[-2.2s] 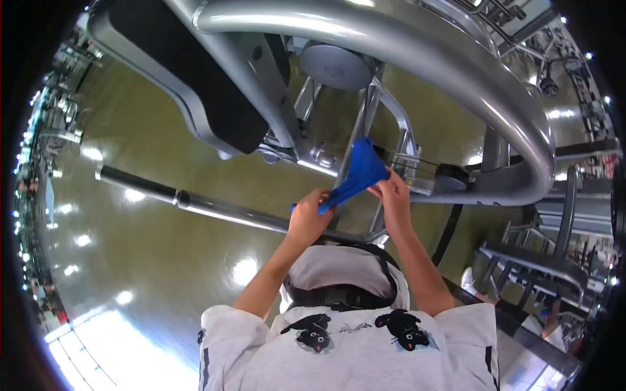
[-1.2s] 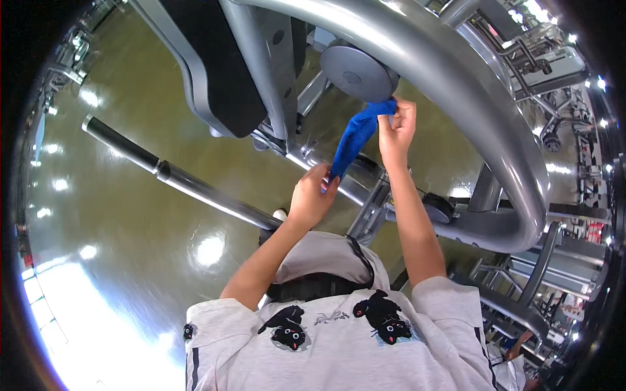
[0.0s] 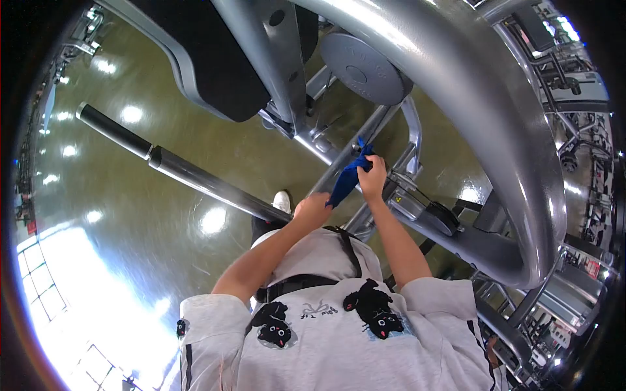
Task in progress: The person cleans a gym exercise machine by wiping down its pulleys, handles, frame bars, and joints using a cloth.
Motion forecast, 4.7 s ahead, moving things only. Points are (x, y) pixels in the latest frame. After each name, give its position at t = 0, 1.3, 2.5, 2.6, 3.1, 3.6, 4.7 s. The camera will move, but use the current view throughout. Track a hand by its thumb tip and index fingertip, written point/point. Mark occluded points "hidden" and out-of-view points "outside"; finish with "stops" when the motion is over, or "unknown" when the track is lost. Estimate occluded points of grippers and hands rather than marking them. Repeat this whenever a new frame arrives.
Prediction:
blue microfiber cloth: (350, 176) (353, 137) (357, 87) (354, 96) (333, 41) (364, 120) (363, 80)
left hand: (331, 206)/(326, 201) (324, 169)/(320, 162) (328, 49)/(326, 16) (320, 61)/(324, 36) (304, 49)/(317, 34) (311, 106)/(322, 91) (361, 74)/(350, 20)
right hand: (360, 165)/(368, 157) (383, 112)/(402, 94) (350, 126)/(368, 94) (345, 132)/(368, 101) (330, 105)/(319, 64) (365, 142)/(406, 110) (362, 149)/(420, 118)

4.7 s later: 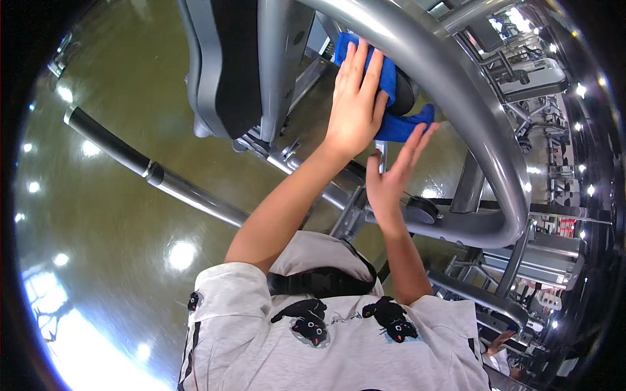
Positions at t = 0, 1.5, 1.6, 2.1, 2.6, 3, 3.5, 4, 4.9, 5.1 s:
blue microfiber cloth: (386, 98) (331, 114) (324, 124) (300, 179) (302, 188) (322, 104) (305, 122) (291, 146) (269, 185) (285, 193)
left hand: (382, 93)/(382, 52) (326, 111)/(329, 93) (322, 114)/(324, 96) (283, 157)/(279, 158) (307, 198)/(303, 192) (258, 197)/(259, 192) (260, 200)/(259, 198) (263, 199)/(258, 199) (283, 225)/(282, 219) (281, 232)/(281, 227)
right hand: (381, 151)/(430, 124) (309, 180)/(324, 150) (308, 185)/(323, 156) (307, 202)/(318, 178) (315, 186)/(310, 183) (321, 107)/(336, 95) (299, 125)/(310, 123) (286, 146)/(300, 142) (269, 183)/(270, 181) (294, 191)/(291, 189)

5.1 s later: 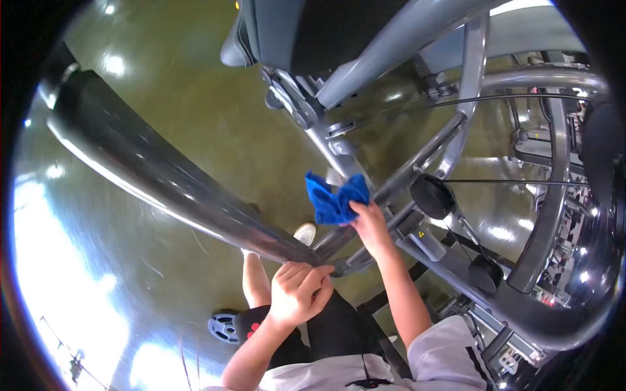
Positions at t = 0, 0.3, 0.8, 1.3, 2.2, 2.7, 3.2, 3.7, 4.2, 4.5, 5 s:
blue microfiber cloth: (335, 198) (327, 264) outside outside outside (92, 197) hidden hidden hidden hidden hidden
left hand: (324, 276)/(327, 270) (269, 307)/(270, 292) outside/(210, 389) outside outside unknown
right hand: (353, 202)/(347, 195) (359, 272)/(347, 251) outside outside (347, 366)/(338, 339) (225, 218)/(259, 160) unknown

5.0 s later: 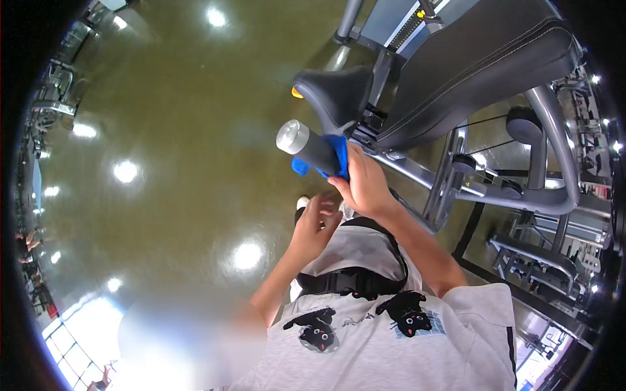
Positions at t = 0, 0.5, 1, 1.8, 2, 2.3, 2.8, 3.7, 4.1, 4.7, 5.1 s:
blue microfiber cloth: (333, 156) (321, 150) (310, 169) (314, 151) (343, 174) (374, 194) (289, 151) (379, 213) (397, 225) (387, 193) (379, 193)
left hand: (336, 213)/(329, 198) (333, 193)/(337, 179) (294, 184)/(304, 173) (308, 179)/(293, 144) (341, 193)/(325, 166) (358, 209)/(361, 196) (280, 161)/(273, 140) (357, 222)/(353, 216) (364, 230)/(359, 227) (370, 207)/(371, 191) (368, 204)/(368, 194)
right hand: (326, 181)/(336, 143) (319, 176)/(316, 144) (324, 197)/(321, 160) (339, 194)/(328, 171) (357, 207)/(351, 182) (387, 219)/(380, 198) (309, 185)/(306, 141) (397, 234)/(396, 221) (418, 234)/(419, 219) (379, 213)/(391, 186) (371, 209)/(377, 175)

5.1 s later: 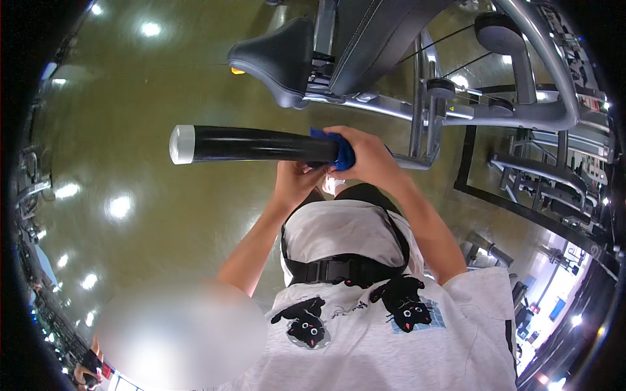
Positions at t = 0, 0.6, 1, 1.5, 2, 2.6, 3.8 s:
blue microfiber cloth: (338, 152) (356, 167) (359, 156) (341, 158) (336, 156) (348, 159) (387, 164)
left hand: (330, 168)/(327, 156) (346, 186)/(336, 165) (345, 173)/(338, 151) (349, 186)/(332, 153) (347, 180)/(335, 150) (358, 173)/(349, 159) (380, 173)/(375, 170)
right hand: (333, 174)/(329, 132) (365, 180)/(375, 139) (366, 172)/(363, 140) (349, 176)/(335, 138) (339, 174)/(328, 134) (357, 171)/(354, 138) (400, 165)/(396, 148)

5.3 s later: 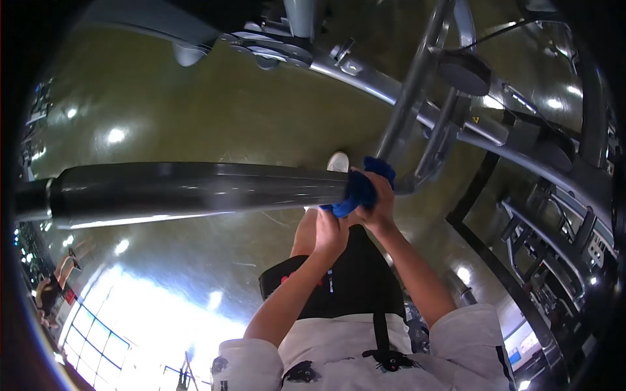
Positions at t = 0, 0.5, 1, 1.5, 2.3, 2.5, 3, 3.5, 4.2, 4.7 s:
blue microfiber cloth: (360, 190) (277, 187) (97, 190) (274, 192) (105, 189) (83, 191) (80, 223) (83, 214) (92, 193) (89, 191)
left hand: (342, 209)/(327, 191) (256, 215)/(254, 196) (128, 201)/(77, 223) (277, 189)/(249, 175) (102, 191)/(105, 156) (85, 197)/(83, 178) (97, 229)/(74, 204) (88, 217)/(78, 191) (89, 217)/(73, 199) (83, 213)/(74, 186)
right hand: (344, 203)/(355, 169) (269, 203)/(271, 160) (95, 206)/(113, 177) (289, 170)/(279, 162) (113, 206)/(84, 161) (90, 194)/(56, 160) (86, 225)/(49, 221) (93, 228)/(56, 186) (112, 208)/(95, 129) (123, 203)/(90, 157)

